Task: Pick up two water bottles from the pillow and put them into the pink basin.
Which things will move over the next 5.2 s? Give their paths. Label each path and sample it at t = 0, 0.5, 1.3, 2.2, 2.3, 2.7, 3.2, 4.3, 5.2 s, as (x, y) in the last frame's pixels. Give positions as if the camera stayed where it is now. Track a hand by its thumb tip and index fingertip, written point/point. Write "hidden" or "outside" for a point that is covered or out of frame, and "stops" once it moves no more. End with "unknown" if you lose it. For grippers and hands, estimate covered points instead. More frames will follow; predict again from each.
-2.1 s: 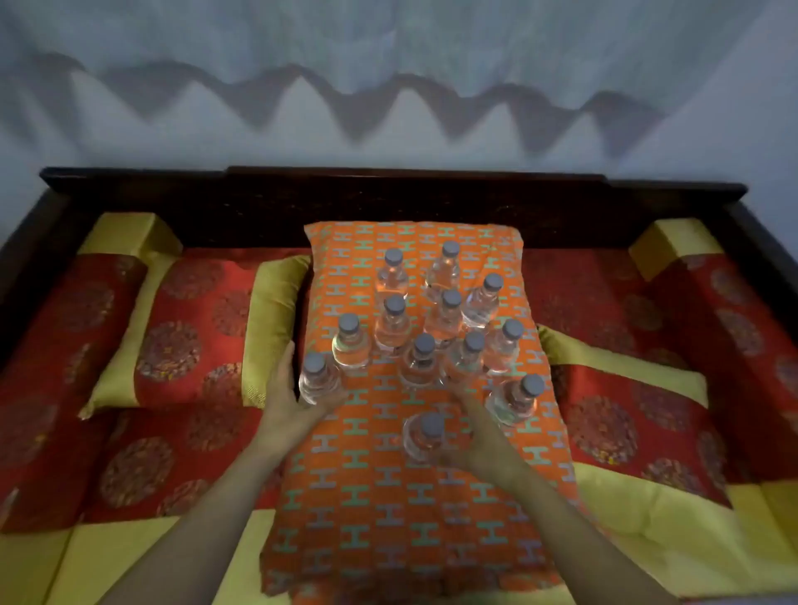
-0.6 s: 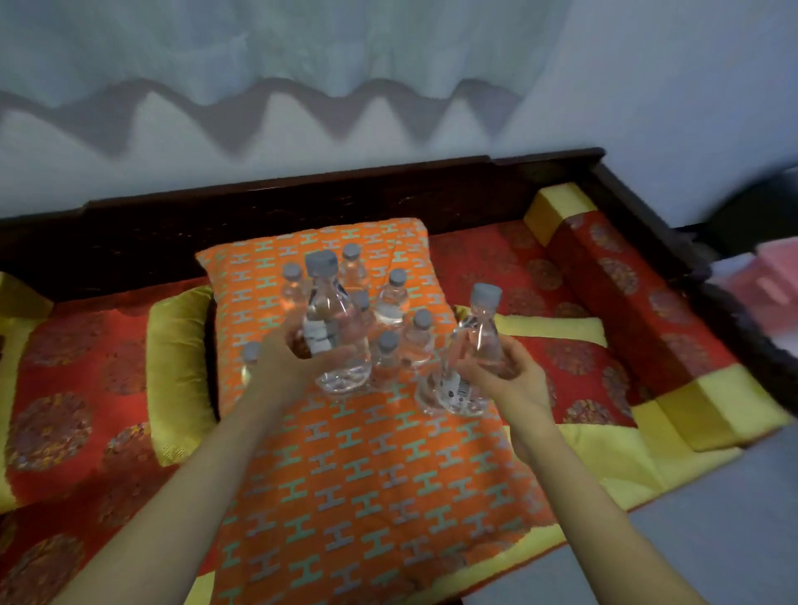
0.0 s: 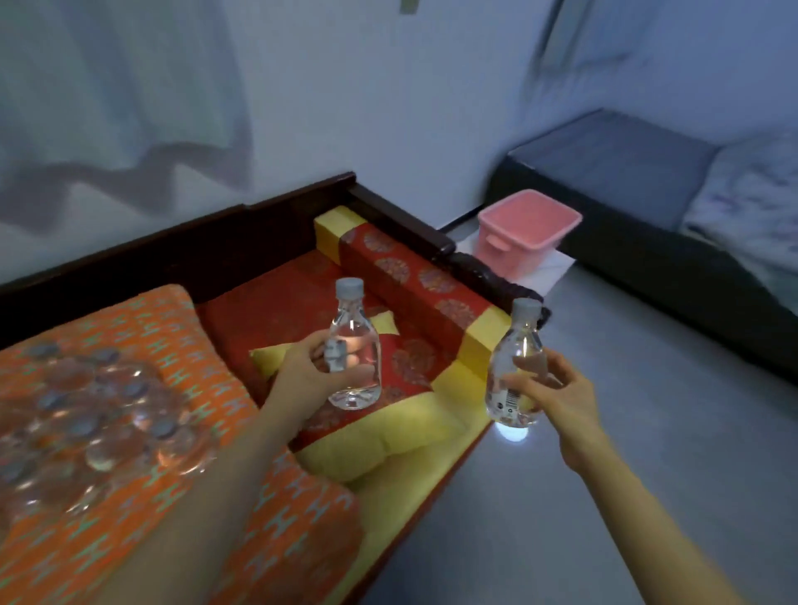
clear water bottle with gray cap: (353, 349) (560, 299) (597, 212) (564, 179) (558, 183) (532, 212) (517, 225) (523, 211) (530, 213)
clear water bottle with gray cap: (516, 368) (751, 347) (721, 231) (626, 168) (614, 168) (562, 198) (536, 214) (537, 202) (549, 193)
left hand: (368, 379)/(355, 343) (570, 327)/(555, 295) (614, 229)/(587, 216) (577, 187)/(552, 181) (572, 188)/(544, 186) (546, 217)/(523, 214) (525, 230)/(511, 223) (528, 210)/(520, 214) (534, 184)/(522, 179)
right hand: (503, 383)/(520, 356) (733, 357)/(748, 340) (707, 241)/(721, 230) (620, 179)/(622, 167) (607, 178)/(610, 167) (559, 209)/(556, 200) (528, 223)/(530, 217) (537, 203)/(539, 205) (545, 167)/(539, 168)

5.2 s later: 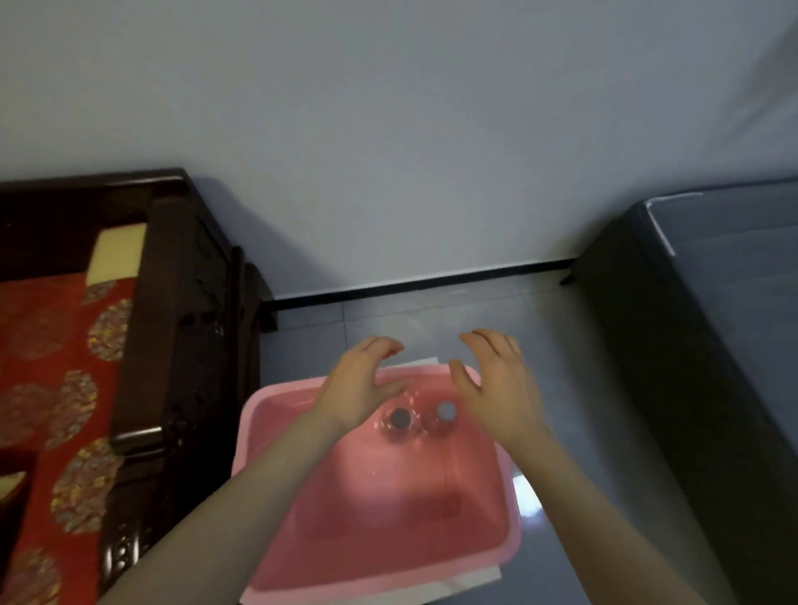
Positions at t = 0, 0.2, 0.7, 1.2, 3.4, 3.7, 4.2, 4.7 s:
left hand: (405, 384)/(398, 350) (329, 316)/(314, 295) unknown
right hand: (456, 363)/(463, 341) (472, 290)/(469, 280) outside unknown

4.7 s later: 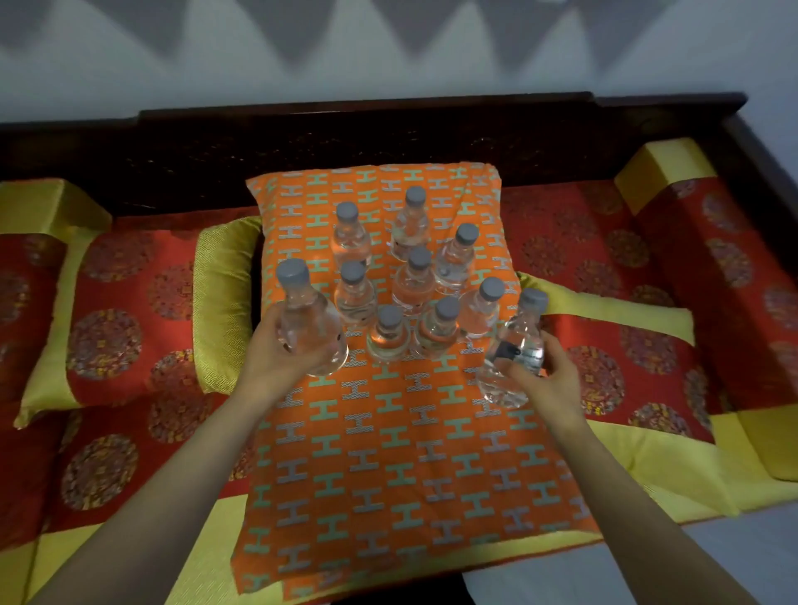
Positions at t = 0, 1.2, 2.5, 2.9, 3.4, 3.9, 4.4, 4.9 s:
clear water bottle with gray cap: (309, 321) outside outside outside outside outside outside outside
clear water bottle with gray cap: (514, 352) outside outside outside outside outside outside outside
left hand: (342, 346)/(312, 308) outside outside outside outside outside outside outside
right hand: (495, 365)/(514, 334) outside outside outside outside outside outside outside

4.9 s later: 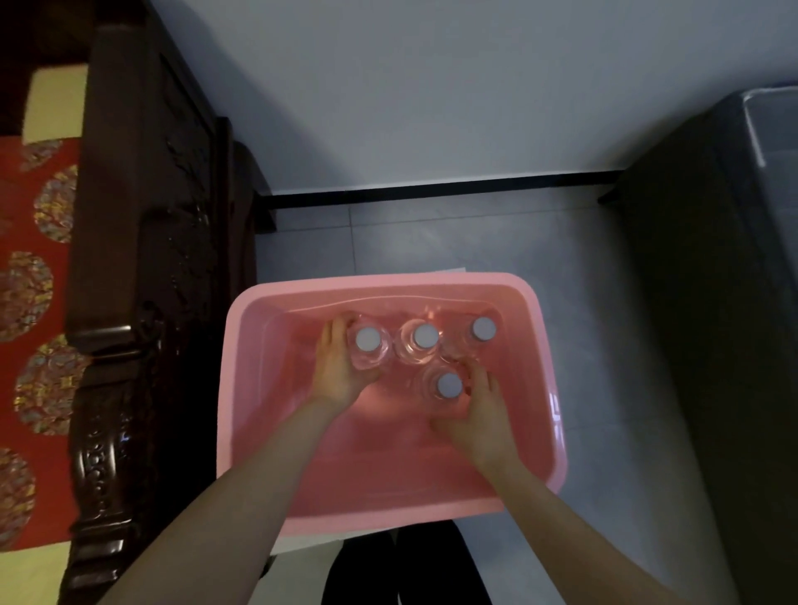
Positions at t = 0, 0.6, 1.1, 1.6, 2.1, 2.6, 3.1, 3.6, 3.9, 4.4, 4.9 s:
clear water bottle with gray cap: (443, 385) (456, 382) (468, 391) (472, 379) stops
left hand: (388, 373)/(360, 323) (374, 354)/(378, 331) (381, 363)/(375, 329) (58, 309)/(4, 236) unknown
right hand: (434, 422)/(457, 353) (479, 392)/(469, 382) (481, 390)/(477, 356) (442, 241)/(444, 169) unknown

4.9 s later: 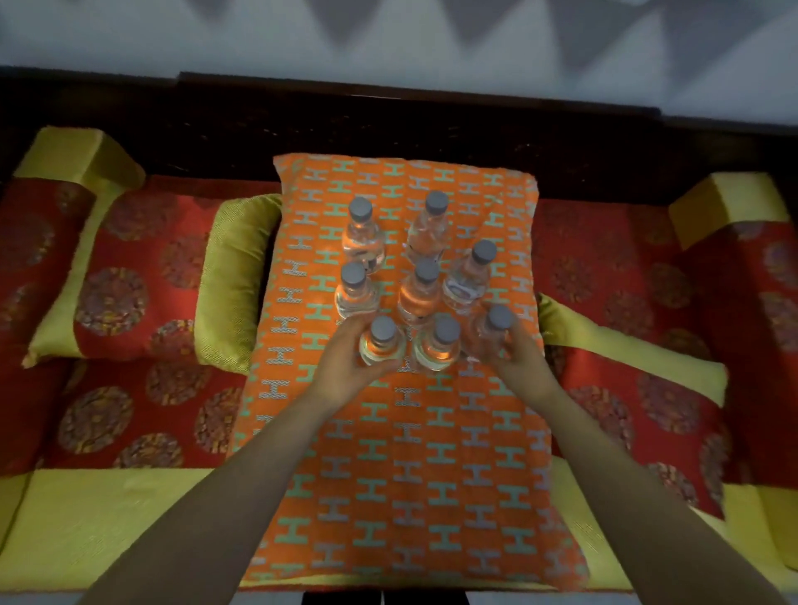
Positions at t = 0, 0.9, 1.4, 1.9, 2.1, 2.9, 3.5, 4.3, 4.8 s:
clear water bottle with gray cap: (383, 341) (351, 315) (419, 335) outside outside outside outside outside outside
clear water bottle with gray cap: (490, 332) (522, 341) (722, 468) outside outside outside outside outside outside
left hand: (403, 362)/(385, 314) (373, 356)/(347, 292) (451, 412)/(435, 328) outside outside outside outside outside outside
right hand: (478, 349)/(486, 311) (506, 351)/(535, 321) (691, 479)/(755, 445) outside outside unknown

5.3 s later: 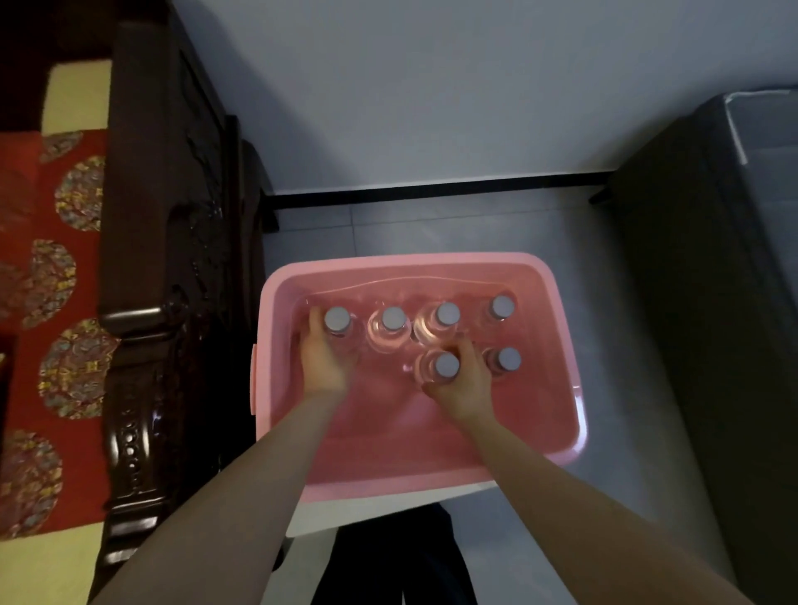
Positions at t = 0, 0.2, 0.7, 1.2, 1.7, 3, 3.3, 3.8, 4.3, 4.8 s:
clear water bottle with gray cap: (340, 331) (344, 326) (347, 325) (348, 325) (350, 343) hidden hidden hidden hidden hidden
clear water bottle with gray cap: (436, 368) (438, 364) (439, 363) (443, 363) (467, 392) hidden hidden hidden hidden hidden
left hand: (366, 341)/(333, 313) (366, 344)/(340, 312) (354, 327)/(351, 307) (358, 329)/(354, 314) (347, 281)/(321, 236) unknown
right hand: (416, 380)/(439, 356) (419, 378)/(439, 353) (450, 380)/(442, 359) (453, 380)/(451, 360) (544, 277)/(539, 240) unknown

